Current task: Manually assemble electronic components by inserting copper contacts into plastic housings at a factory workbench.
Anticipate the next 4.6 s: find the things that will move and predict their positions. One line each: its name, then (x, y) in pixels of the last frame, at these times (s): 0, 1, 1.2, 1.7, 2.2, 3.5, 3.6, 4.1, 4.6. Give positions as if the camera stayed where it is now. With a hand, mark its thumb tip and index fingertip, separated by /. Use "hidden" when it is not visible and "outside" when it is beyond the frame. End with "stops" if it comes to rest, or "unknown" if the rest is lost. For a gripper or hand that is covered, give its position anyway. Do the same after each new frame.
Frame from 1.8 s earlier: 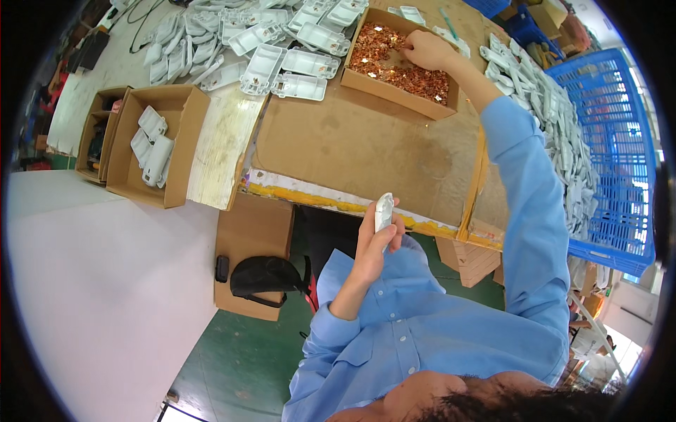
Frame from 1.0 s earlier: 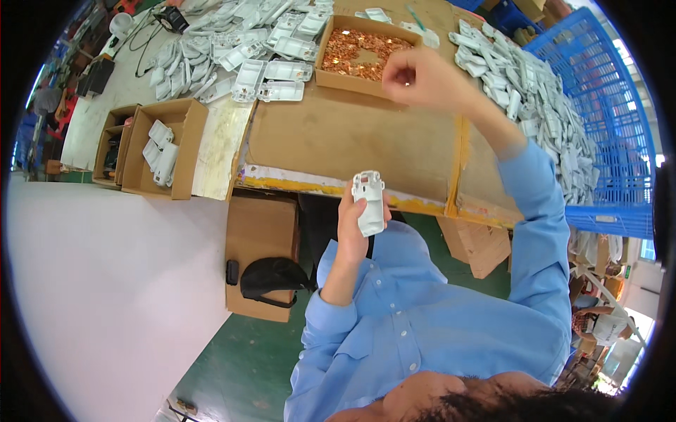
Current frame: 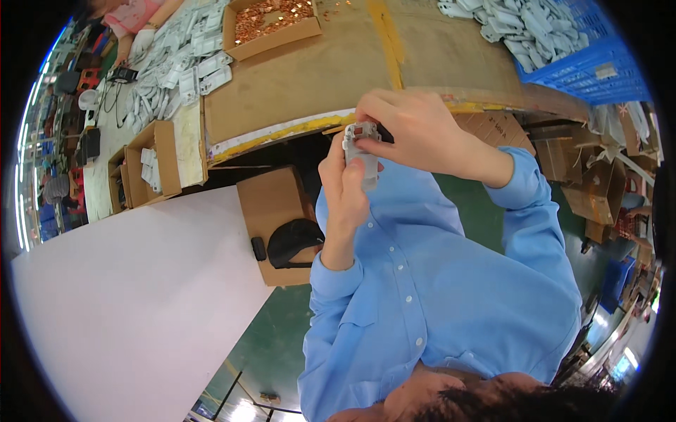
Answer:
white plastic housing: (362, 154) (370, 147) (371, 148) (372, 150) (318, 127) hidden hidden hidden hidden
white plastic housing: hidden hidden hidden hidden hidden (314, 116) (313, 128) (299, 150) (304, 146)
left hand: (359, 157)/(366, 131) (367, 140)/(377, 132) (371, 143)/(378, 136) (375, 145)/(380, 137) (304, 132)/(303, 130) (320, 118)/(320, 110) (311, 133)/(312, 127) (304, 149)/(301, 138) (308, 146)/(305, 135)
right hand: (365, 142)/(370, 121) (381, 134)/(387, 122) (384, 134)/(389, 121) (384, 136)/(392, 123) (388, 75)/(383, 56) (323, 95)/(308, 92) (306, 84)/(300, 79) outside (301, 3)/(301, 3)

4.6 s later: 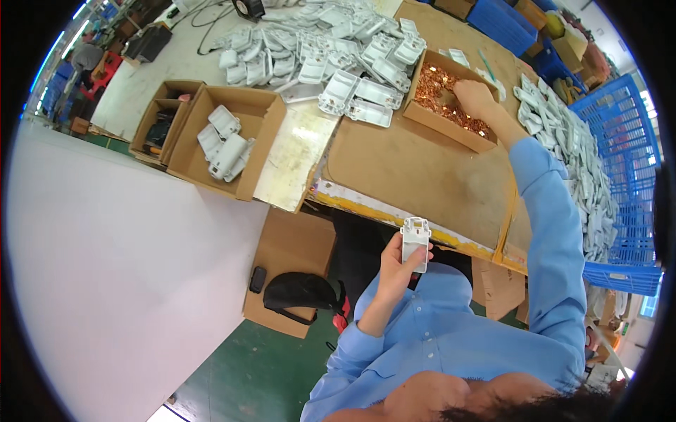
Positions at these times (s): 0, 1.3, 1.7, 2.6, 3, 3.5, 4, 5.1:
white plastic housing: (415, 244) (452, 258) (462, 273) (469, 278) (468, 279) (470, 283) stops
small copper contact: hidden (495, 220) (484, 268) hidden hidden hidden hidden hidden
left hand: (423, 248)/(420, 233) (459, 265)/(454, 244) (469, 275)/(464, 243) (469, 280)/(467, 252) (467, 286)/(470, 260) (469, 278)/(474, 265) (468, 279)/(472, 271) (468, 285)/(470, 275)
right hand: (465, 99)/(463, 98) (497, 218)/(494, 213) (494, 268)/(494, 263) (479, 279)/(482, 276) (477, 278)/(482, 272) (479, 279)/(485, 273) (479, 277)/(485, 274) (479, 284)/(484, 276)

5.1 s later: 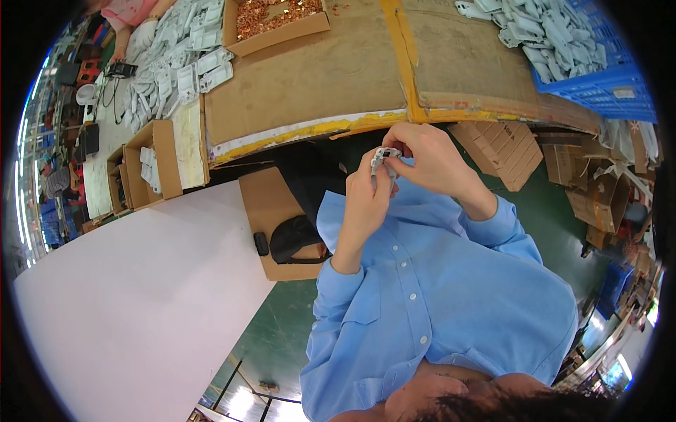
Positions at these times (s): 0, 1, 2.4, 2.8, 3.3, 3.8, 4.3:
white plastic housing: hidden hidden (362, 42) (307, 136) (290, 152) stops
left hand: (384, 164)/(388, 152) (375, 161)/(379, 149) (307, 82)/(294, 68) (310, 139)/(318, 136) (294, 153)/(301, 142) stops
right hand: (392, 158)/(394, 146) (386, 154)/(387, 144) (382, 44)/(357, 21) (282, 7)/(290, 6) outside outside outside

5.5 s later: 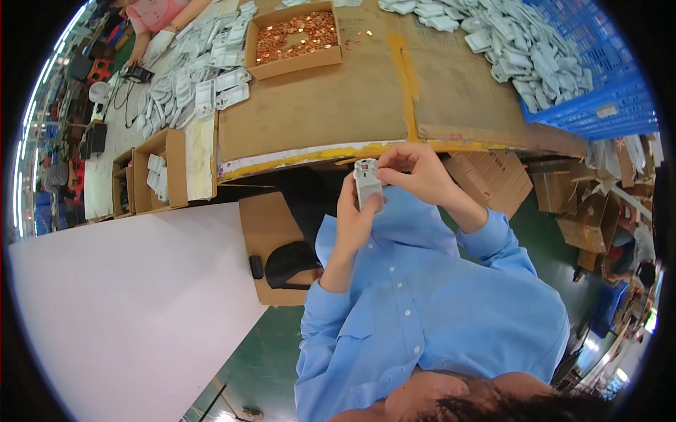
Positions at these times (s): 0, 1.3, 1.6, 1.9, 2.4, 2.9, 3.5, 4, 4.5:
left hand: (378, 194)/(369, 169) (384, 201)/(376, 168) (379, 198)/(372, 165) (378, 196)/(371, 165) (374, 197)/(365, 167) (374, 202)/(359, 169) (373, 197)/(368, 172) (366, 186)/(371, 178) (374, 185)/(376, 179)
right hand: (381, 173)/(380, 168) (377, 177)/(383, 151) (375, 177)/(372, 152) (375, 177)/(365, 153) (369, 178)/(359, 157) (364, 181)/(359, 157) (371, 182)/(370, 157) (378, 178)/(383, 169) (381, 181)/(392, 175)

